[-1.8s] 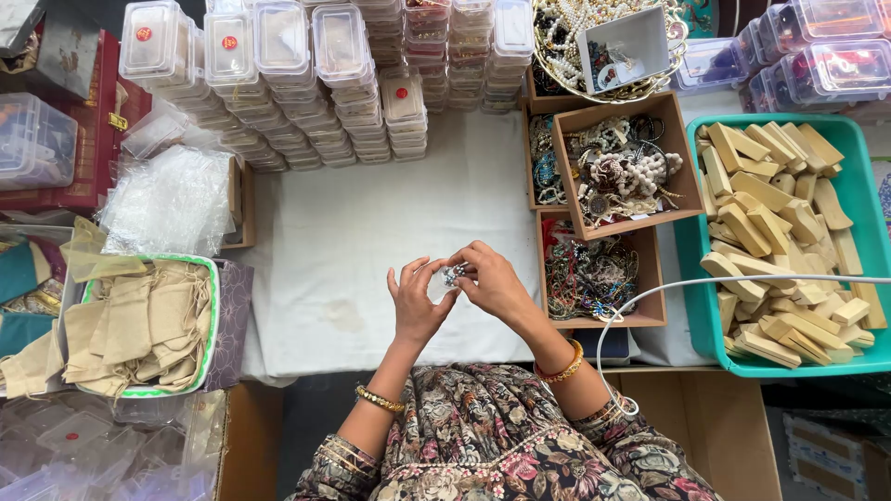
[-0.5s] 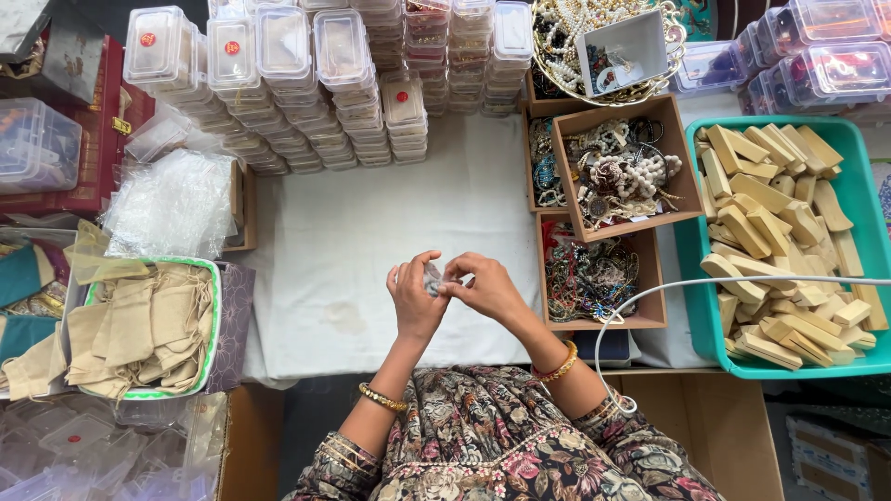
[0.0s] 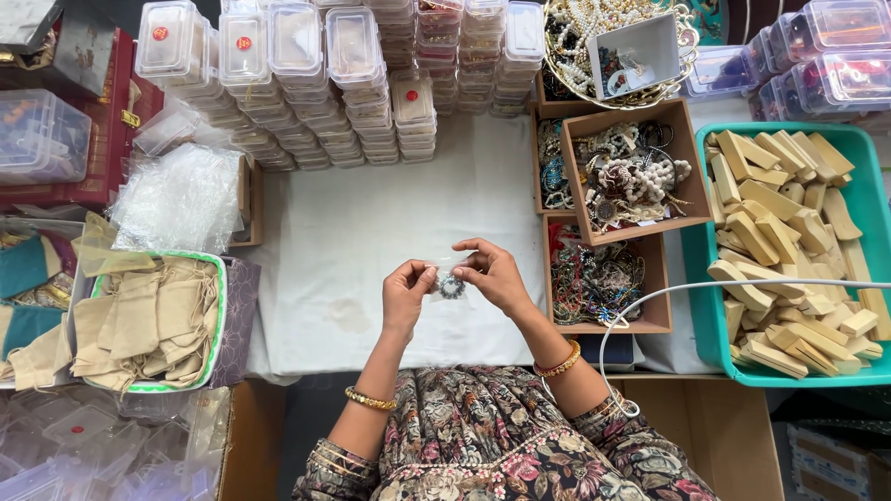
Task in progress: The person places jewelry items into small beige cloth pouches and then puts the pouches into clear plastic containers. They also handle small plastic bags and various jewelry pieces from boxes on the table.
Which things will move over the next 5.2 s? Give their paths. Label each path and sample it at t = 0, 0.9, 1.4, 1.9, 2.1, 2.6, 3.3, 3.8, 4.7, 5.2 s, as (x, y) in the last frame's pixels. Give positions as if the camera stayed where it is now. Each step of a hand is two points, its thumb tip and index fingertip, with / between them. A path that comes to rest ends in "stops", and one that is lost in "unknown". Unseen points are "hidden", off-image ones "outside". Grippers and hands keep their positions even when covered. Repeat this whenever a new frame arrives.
small clear plastic bag with beaded jewelry: (448, 280) (438, 274) (435, 290) (445, 276) (441, 278) (423, 284) (442, 284) (467, 290) (455, 299) (443, 299)
flat beige drawstring pouch: hidden hidden hidden hidden (158, 333) (160, 329) (308, 275) (351, 279) stops
left hand: (433, 269)/(437, 269) (428, 278)/(422, 274) (422, 280)/(420, 283) (275, 295)/(269, 288) (200, 330)/(180, 320) (228, 314)/(223, 315) (344, 286)/(339, 289) (220, 297)/(216, 290) (167, 349)/(148, 350) (160, 365)/(145, 357)
right hand: (455, 271)/(454, 249) (448, 272)/(445, 264) (431, 296)/(433, 288) (442, 278)/(443, 278) (438, 281)/(440, 281) (419, 288)/(420, 287) (439, 288)/(441, 286) (464, 292)/(464, 291) (452, 300)/(453, 299) (441, 303)/(442, 301)

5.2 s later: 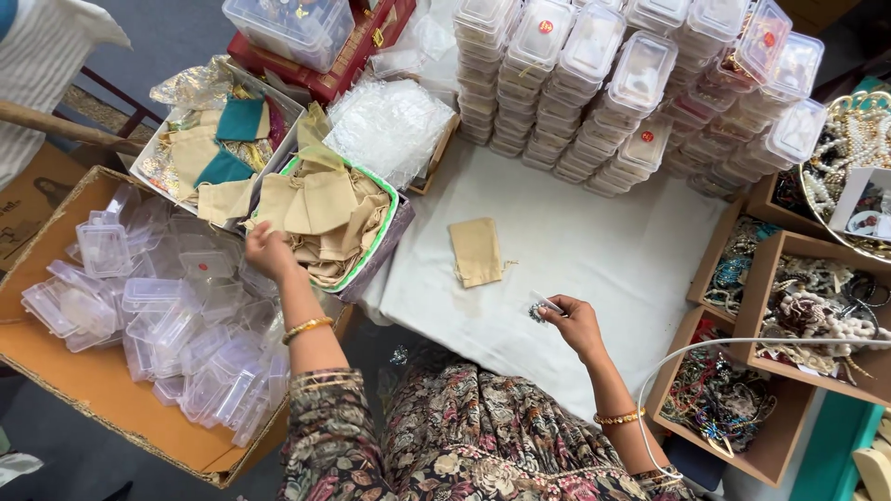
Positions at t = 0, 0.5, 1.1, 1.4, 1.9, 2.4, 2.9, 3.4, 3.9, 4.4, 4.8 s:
small clear plastic bag with beaded jewelry: (542, 308) (538, 308) (555, 310) (585, 332) (589, 332) (568, 303) (574, 300) hidden hidden hidden hidden
beige cloth drawstring pouch: (277, 203) (289, 203) (514, 262) (550, 249) (549, 244) (565, 261) (563, 269) (590, 286) (593, 289) (554, 308) (550, 306)
left hand: (281, 231)/(273, 218) (282, 215)/(264, 205) (509, 223)/(527, 202) (540, 274)/(549, 262) (553, 272)/(551, 269) (564, 289)/(561, 286) (578, 301)/(578, 295) (575, 288)/(574, 282) (584, 285)/(583, 275) (548, 309)/(539, 302) (539, 297)/(536, 286)
right hand: (539, 310)/(539, 309) (536, 310)/(536, 308) (553, 310)/(553, 310) (583, 332)/(583, 332) (588, 330)/(589, 327) (569, 305)/(571, 303) (581, 299)/(582, 294) (597, 305)/(633, 274) (604, 295)/(610, 290) (560, 330)/(566, 327) (569, 307)/(574, 310)

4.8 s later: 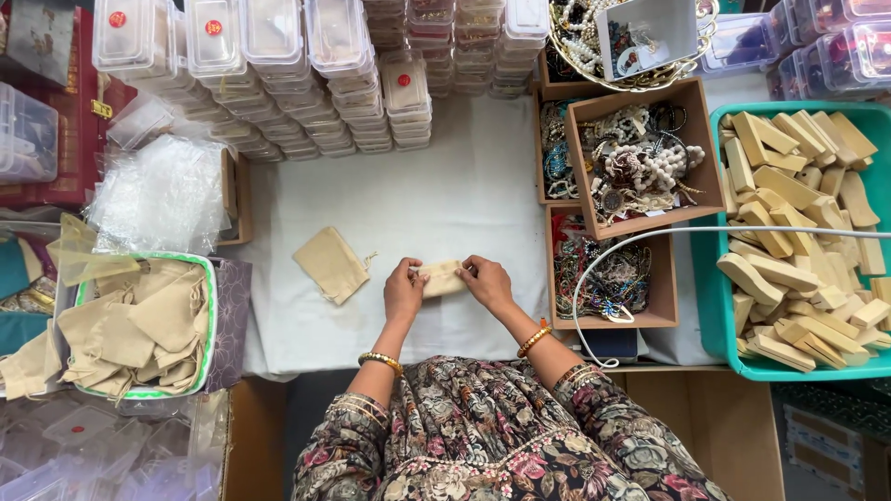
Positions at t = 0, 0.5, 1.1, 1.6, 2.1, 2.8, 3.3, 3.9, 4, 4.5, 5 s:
flat beige drawstring pouch: (331, 264) (324, 256) (72, 337) (98, 339) stops
beige cloth drawstring pouch: (441, 278) (442, 281) (447, 284) (442, 285) (447, 275) (454, 266) (456, 284) (458, 309) (464, 306) (462, 290) (438, 290)
left hand: (426, 276)/(419, 267) (364, 276)/(346, 258) (164, 331)/(115, 330) (428, 278)/(431, 272) (444, 277)/(429, 264) (431, 267)/(418, 254) (431, 267)/(451, 277) (455, 299)/(459, 292) (453, 303)/(460, 298) (463, 296)/(463, 283) (438, 298)/(420, 275)
right hand: (457, 270)/(465, 269) (462, 277)/(456, 261) (466, 281)/(461, 270) (461, 278)/(450, 274) (458, 274)/(455, 263) (464, 265)/(466, 251) (466, 296)/(461, 285) (460, 305)/(459, 292) (464, 295)/(464, 282) (465, 277)/(464, 270) (441, 283)/(439, 272)

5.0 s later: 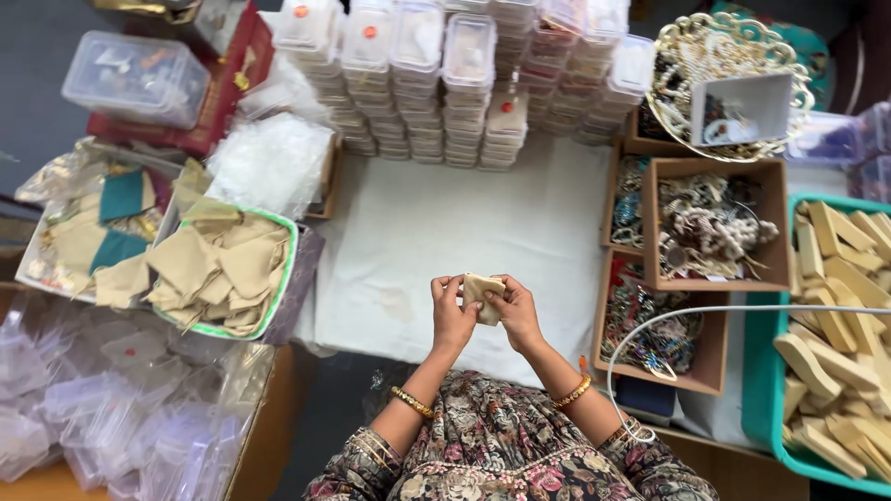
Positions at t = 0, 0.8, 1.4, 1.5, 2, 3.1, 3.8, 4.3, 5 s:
beige cloth drawstring pouch: (482, 296) (478, 281) (453, 283) (449, 282) (450, 279) (496, 300) (493, 288) (493, 274) (502, 281)
small clear plastic lidded container: hidden hidden (254, 372) (249, 374) hidden (372, 234) (486, 279) (486, 281) (497, 283)
left hand: (480, 304)/(468, 279) (246, 381)/(224, 382) (275, 376)/(267, 379) (255, 369)/(251, 369) (239, 341)/(200, 335) (387, 263)/(386, 224) (485, 305)/(479, 257) (494, 308)/(487, 260) (501, 312)/(496, 260)
right hand: (486, 291)/(486, 281) (483, 275)/(482, 266) (457, 275)/(456, 266) (452, 274)/(452, 267) (453, 272)/(455, 266) (501, 293)/(503, 288) (504, 288)/(506, 278) (497, 285)/(502, 275) (511, 312)/(504, 297)

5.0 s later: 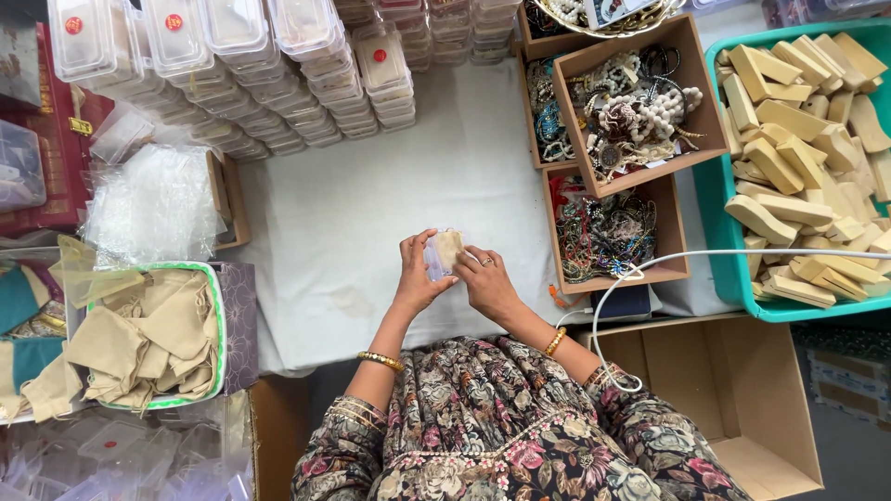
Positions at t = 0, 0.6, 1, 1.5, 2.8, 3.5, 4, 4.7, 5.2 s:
small clear plastic lidded container: (443, 255) (452, 254) (453, 261) (451, 271) (438, 270) (386, 44) (375, 41) stops
left hand: (456, 283)/(433, 233) (470, 284)/(458, 227) (462, 288)/(450, 235) (443, 289)/(441, 239) (445, 289)/(419, 246) (402, 298)/(376, 271) (481, 377)/(477, 368) (533, 415)/(520, 405) (501, 423)/(492, 416)
right hand: (467, 278)/(456, 266) (488, 280)/(477, 265) (468, 281)/(470, 251) (453, 293)/(461, 252) (442, 301)/(456, 266) (416, 62)/(423, 58) (473, 212)/(473, 189) (596, 226)/(598, 214) (574, 235)/(572, 226)

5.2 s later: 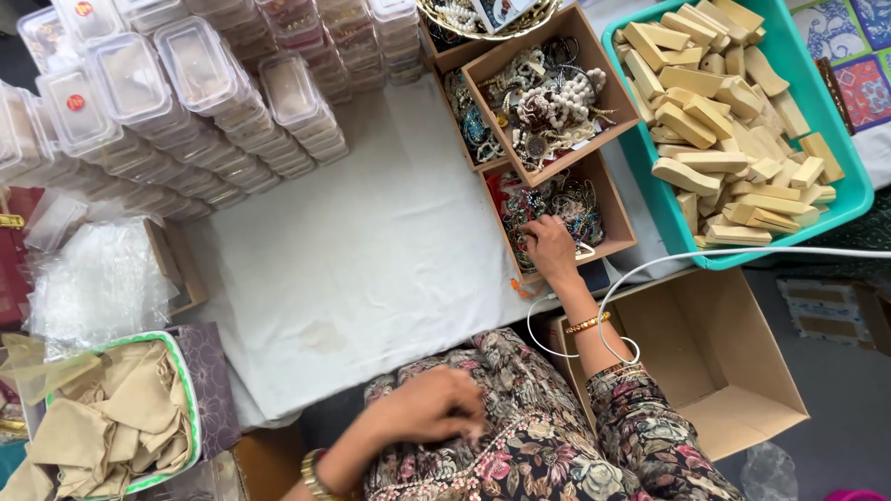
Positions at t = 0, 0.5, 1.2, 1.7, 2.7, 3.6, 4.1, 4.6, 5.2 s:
dark green beaded jewelry piece: hidden (526, 219) (507, 251) (418, 274) (439, 269) (406, 273) (393, 269) (407, 289) (409, 290)
left hand: (478, 438)/(469, 433) (443, 435)/(444, 429) (505, 293)/(478, 235) (397, 269)/(414, 250) (400, 272)/(409, 255) (374, 277)/(392, 248) (424, 310)/(406, 270) (413, 317)/(388, 280) (215, 310)/(164, 282)
right hand: (526, 236)/(523, 228) (525, 225)/(519, 223) (516, 239)/(518, 231) (443, 276)/(443, 270) (441, 247)/(428, 253) (425, 251)/(400, 253) (417, 249)/(388, 256) (406, 257)/(381, 265) (410, 269)/(393, 274)

